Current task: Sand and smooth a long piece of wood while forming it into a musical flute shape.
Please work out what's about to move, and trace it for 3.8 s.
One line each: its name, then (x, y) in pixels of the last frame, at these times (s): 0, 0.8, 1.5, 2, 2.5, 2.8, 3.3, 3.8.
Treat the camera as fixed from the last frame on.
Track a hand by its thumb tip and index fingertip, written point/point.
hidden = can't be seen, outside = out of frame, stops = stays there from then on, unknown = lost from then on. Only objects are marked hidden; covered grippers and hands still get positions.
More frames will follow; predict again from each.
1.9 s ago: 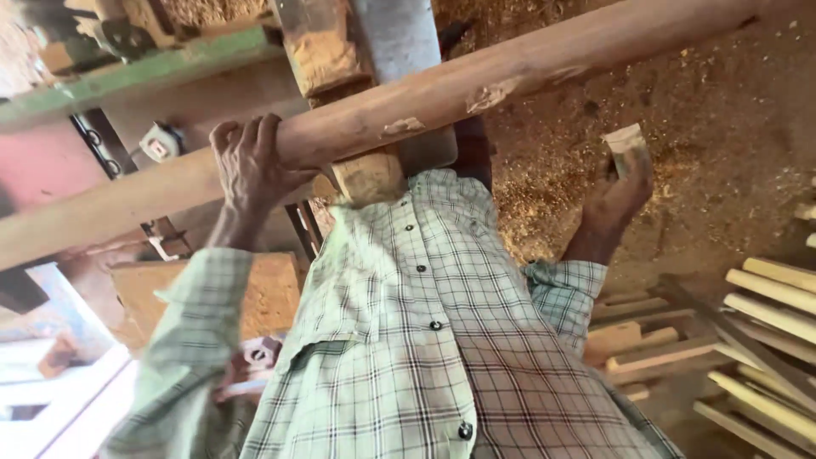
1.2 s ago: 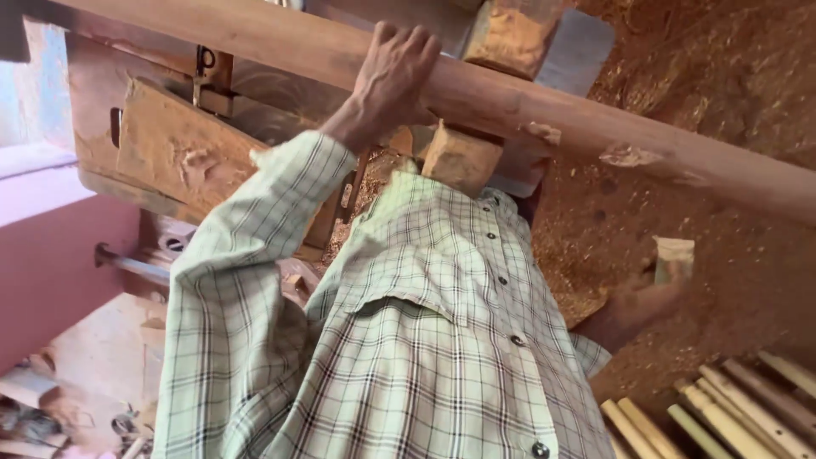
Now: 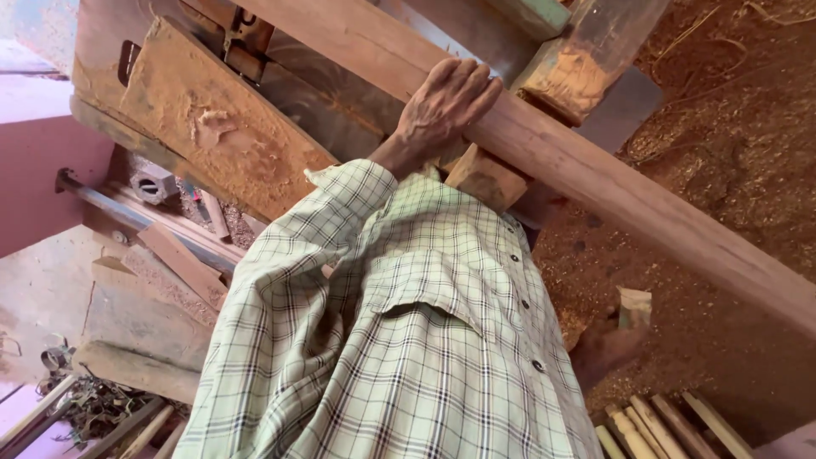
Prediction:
long tapered wooden pole: (523, 134) (606, 167) (630, 169) (553, 154) (414, 43) stops
small flat putty scraper: (634, 309) (649, 333) (680, 321) (681, 283) (527, 228) (475, 209) (417, 159) (428, 91)
left hand: (465, 118)/(496, 77) (506, 109)/(517, 70) (491, 88)/(522, 63) (494, 121)/(502, 63) (217, 134)/(192, 119) (192, 129)/(182, 124) (166, 121)/(157, 113) (123, 36)/(127, 39)
right hand: (621, 308)/(635, 312) (654, 347)/(653, 334) (682, 331)/(690, 324) (682, 290)/(697, 274) (535, 233)/(539, 216) (480, 216)/(486, 197) (419, 169)/(428, 154) (428, 104)/(439, 84)

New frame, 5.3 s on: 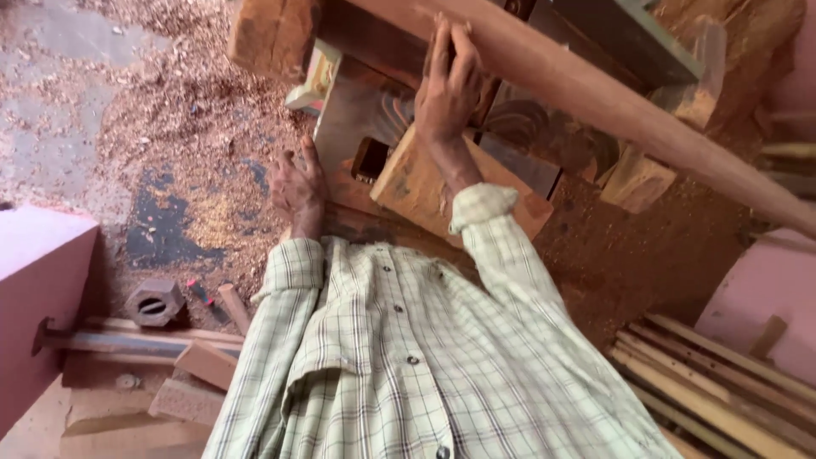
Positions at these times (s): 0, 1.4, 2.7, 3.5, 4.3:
small flat putty scraper: (449, 38) (447, 49) (534, 151) (507, 207) (526, 234)
left hand: (308, 141)/(290, 155) (303, 145)/(290, 165) (308, 137)/(286, 148) (310, 124)/(299, 152) (288, 127)/(261, 116)
right hand: (435, 54)/(445, 22) (431, 57)/(454, 25) (536, 155)/(535, 142) (507, 210)/(503, 199) (529, 233)/(519, 222)

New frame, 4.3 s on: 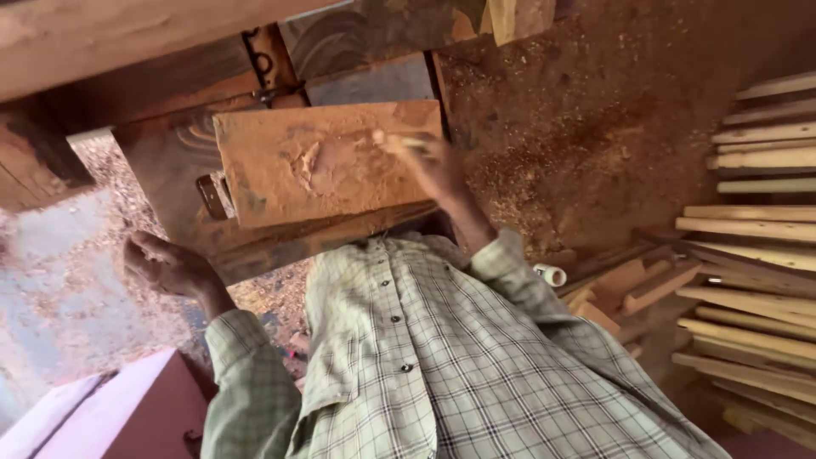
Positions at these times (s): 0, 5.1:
long tapered wooden pole: (140, 28) outside
small flat putty scraper: (399, 143) (343, 5)
left hand: (136, 229)/(127, 231) (306, 32)/outside
right hand: (397, 142)/(386, 137) (337, 28)/outside

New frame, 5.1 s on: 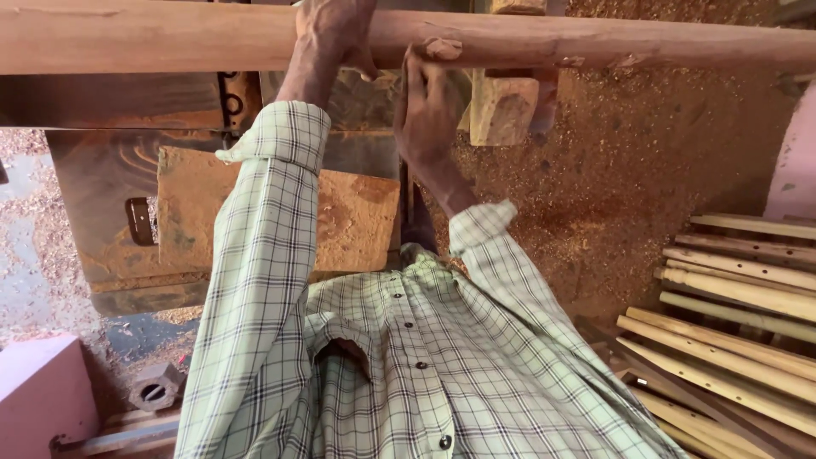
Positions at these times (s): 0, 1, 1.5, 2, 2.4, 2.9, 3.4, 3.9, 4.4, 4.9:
small flat putty scraper: (412, 66) (442, 58) (451, 64) (439, 59) (435, 64) (453, 65) (441, 37) (436, 33) (419, 32) (459, 38)
right hand: (400, 83)/(414, 53) (422, 67)/(448, 42) (435, 89)/(459, 57) (432, 91)/(445, 60) (432, 101)/(434, 73) (443, 81)/(461, 58) (452, 49)/(441, 24) (455, 42)/(438, 26) (449, 37)/(422, 34) (480, 55)/(470, 32)

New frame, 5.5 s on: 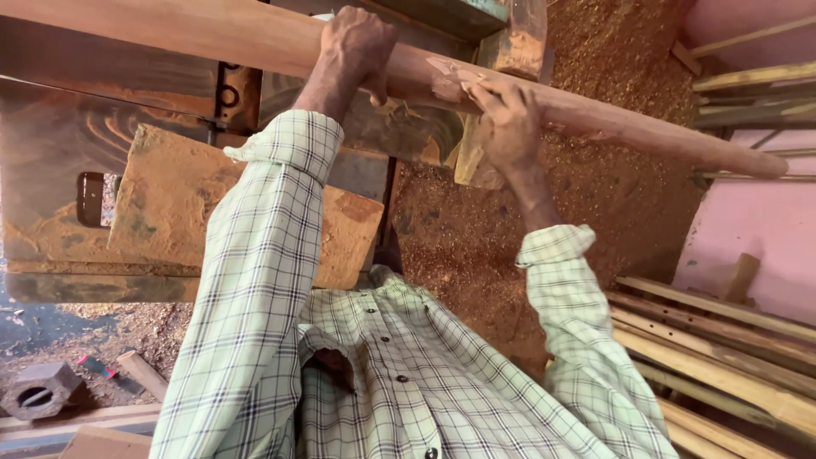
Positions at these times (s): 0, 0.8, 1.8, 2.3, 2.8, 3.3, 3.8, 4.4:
small flat putty scraper: (473, 89) (455, 70) (495, 119) (477, 102) (463, 94) (455, 107) (488, 97) (471, 41)
left hand: (375, 104)/(372, 56) (378, 102)/(371, 63) (379, 104)/(388, 46) (374, 103)/(380, 37) (377, 112)/(379, 64) (376, 109)/(374, 62) (377, 109)/(374, 58) (371, 112)/(372, 55)
right hand: (492, 104)/(474, 90) (462, 66)/(453, 73) (510, 125)/(501, 116) (483, 119)/(481, 103) (450, 109)/(471, 87) (439, 134)/(457, 105) (482, 98)/(496, 86) (479, 35)/(472, 28)

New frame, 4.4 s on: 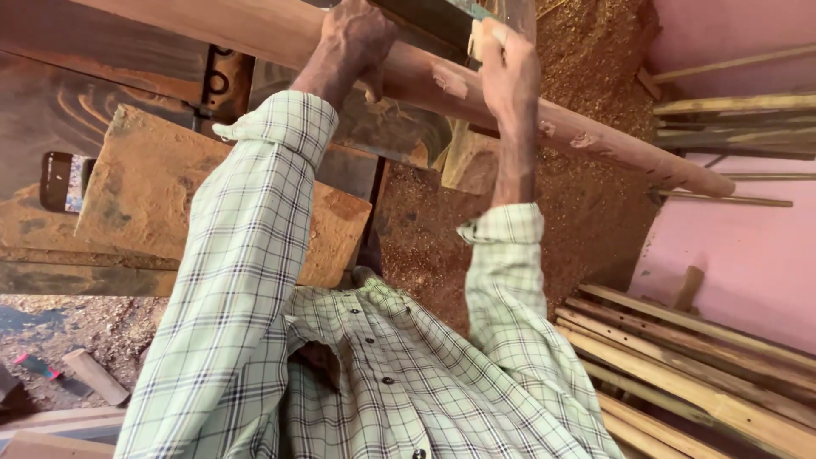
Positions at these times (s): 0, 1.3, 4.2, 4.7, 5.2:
small flat putty scraper: (479, 40) (449, 75) (450, 97) (467, 79) (439, 143)
right hand: (488, 34)/(480, 27) (465, 85)/(461, 70) (455, 106)/(451, 96) (473, 91)/(469, 74) (441, 149)/(442, 135)

